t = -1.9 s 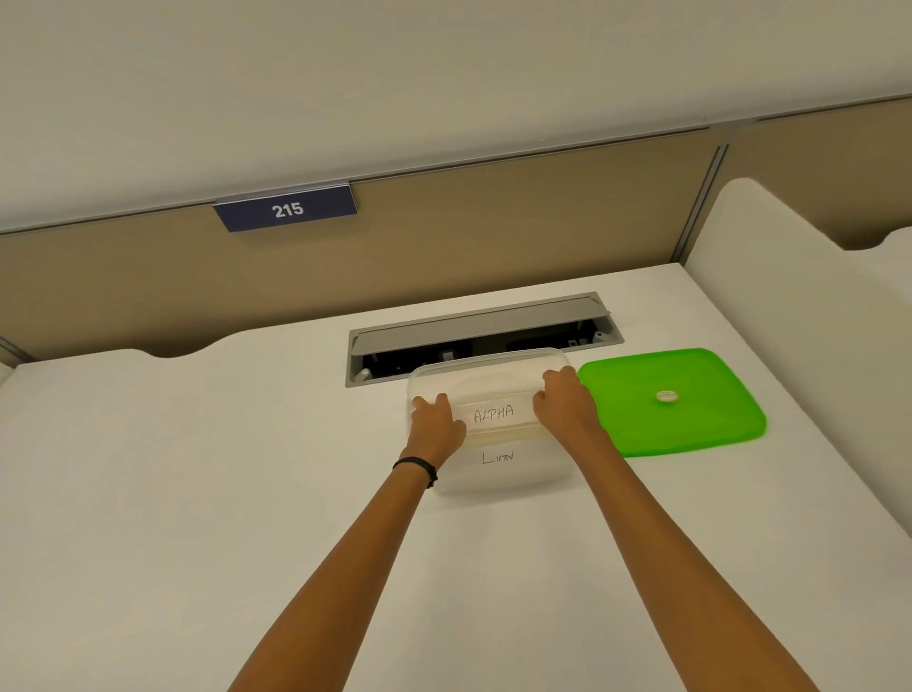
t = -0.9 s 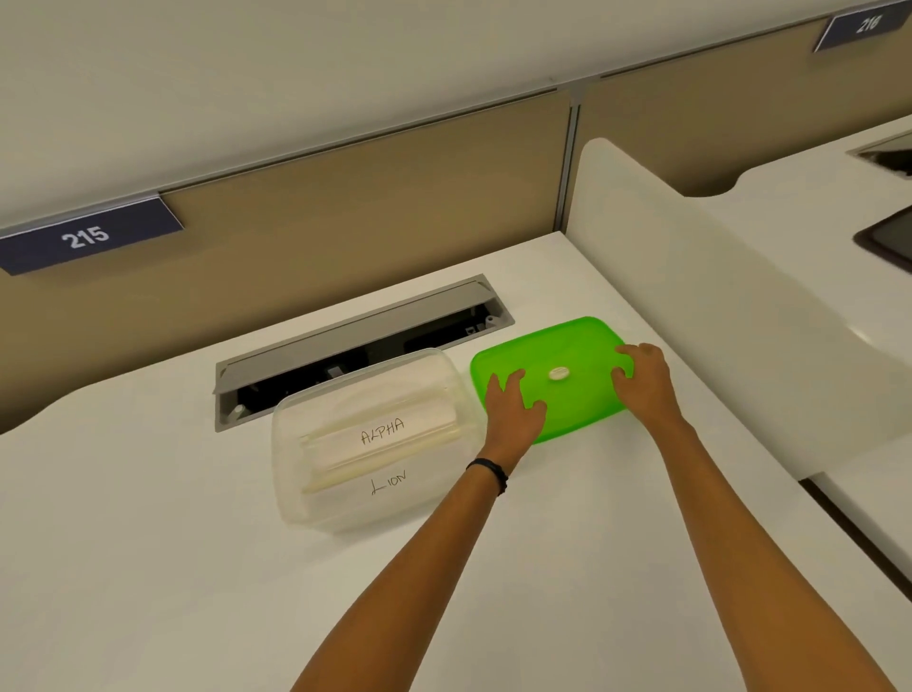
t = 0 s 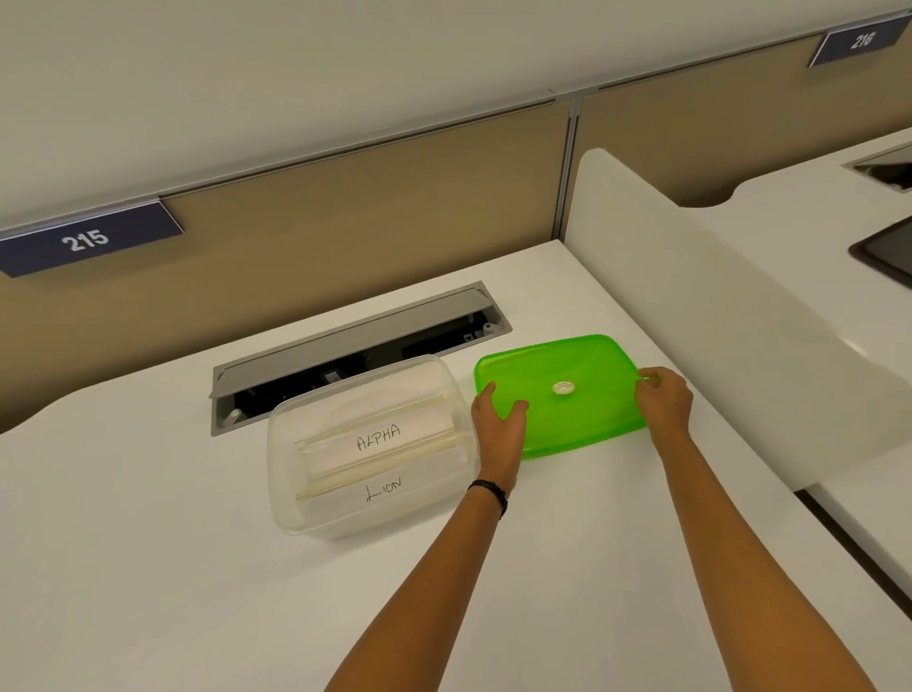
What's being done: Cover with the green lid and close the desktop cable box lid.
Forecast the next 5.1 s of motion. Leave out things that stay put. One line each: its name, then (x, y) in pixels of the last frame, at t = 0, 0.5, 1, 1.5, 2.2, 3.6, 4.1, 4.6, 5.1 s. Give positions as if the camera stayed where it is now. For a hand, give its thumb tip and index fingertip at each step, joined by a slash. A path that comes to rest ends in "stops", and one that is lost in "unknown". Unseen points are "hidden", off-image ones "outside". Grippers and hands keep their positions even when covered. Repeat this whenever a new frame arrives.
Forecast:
green plastic lid: (563, 392) (573, 386) (510, 371) (382, 415) (360, 438) (368, 437) (367, 436) (371, 432) (373, 432)
left hand: (523, 400)/(495, 379) (527, 404)/(503, 367) (441, 399)/(420, 354) (277, 448)/(264, 419) (263, 488)/(256, 452) (279, 487)/(275, 475) (279, 486)/(275, 476) (268, 441)/(271, 419) (267, 406)/(275, 409)
right hand: (648, 387)/(641, 374) (672, 393)/(663, 384) (624, 380)/(617, 369) (503, 408)/(500, 386) (473, 426)/(468, 404) (470, 425)/(483, 462) (466, 430)/(479, 454) (456, 398)/(457, 378) (447, 357)/(450, 386)

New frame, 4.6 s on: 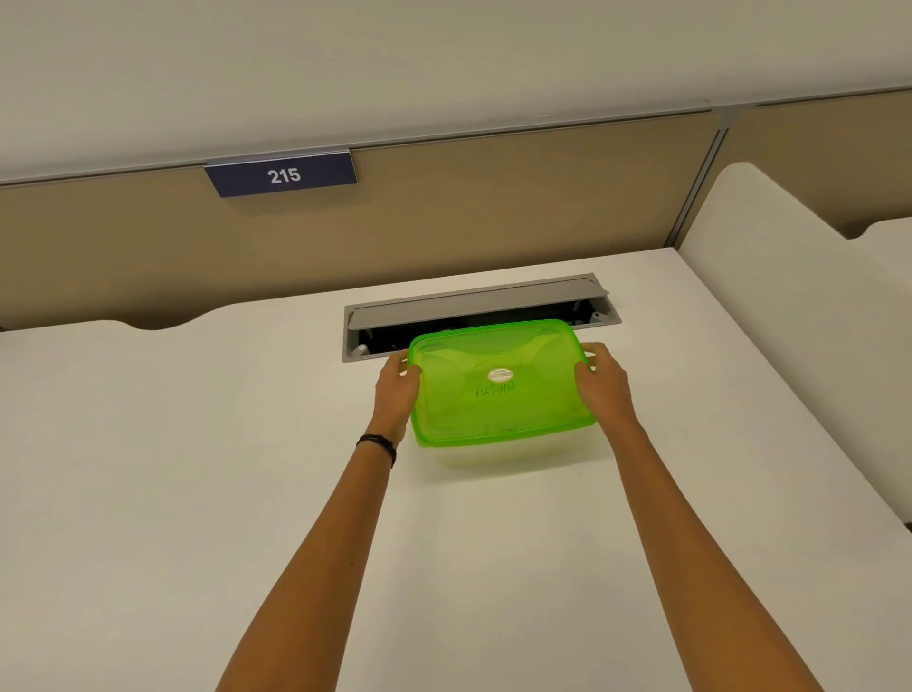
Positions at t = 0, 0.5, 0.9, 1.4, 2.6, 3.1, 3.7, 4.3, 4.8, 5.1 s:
left hand: (413, 368)/(412, 353) (415, 339)/(415, 345) (417, 340)/(420, 349) (414, 338)/(415, 345) (410, 352)/(409, 353) (404, 374)/(405, 382) (404, 372)/(408, 378) (404, 374)/(401, 370) stops
right hand: (583, 365)/(581, 349) (575, 329)/(578, 354) (562, 317)/(582, 346) (563, 317)/(580, 344) (587, 352)/(596, 381) (597, 360)/(598, 387) (602, 362)/(602, 388) stops

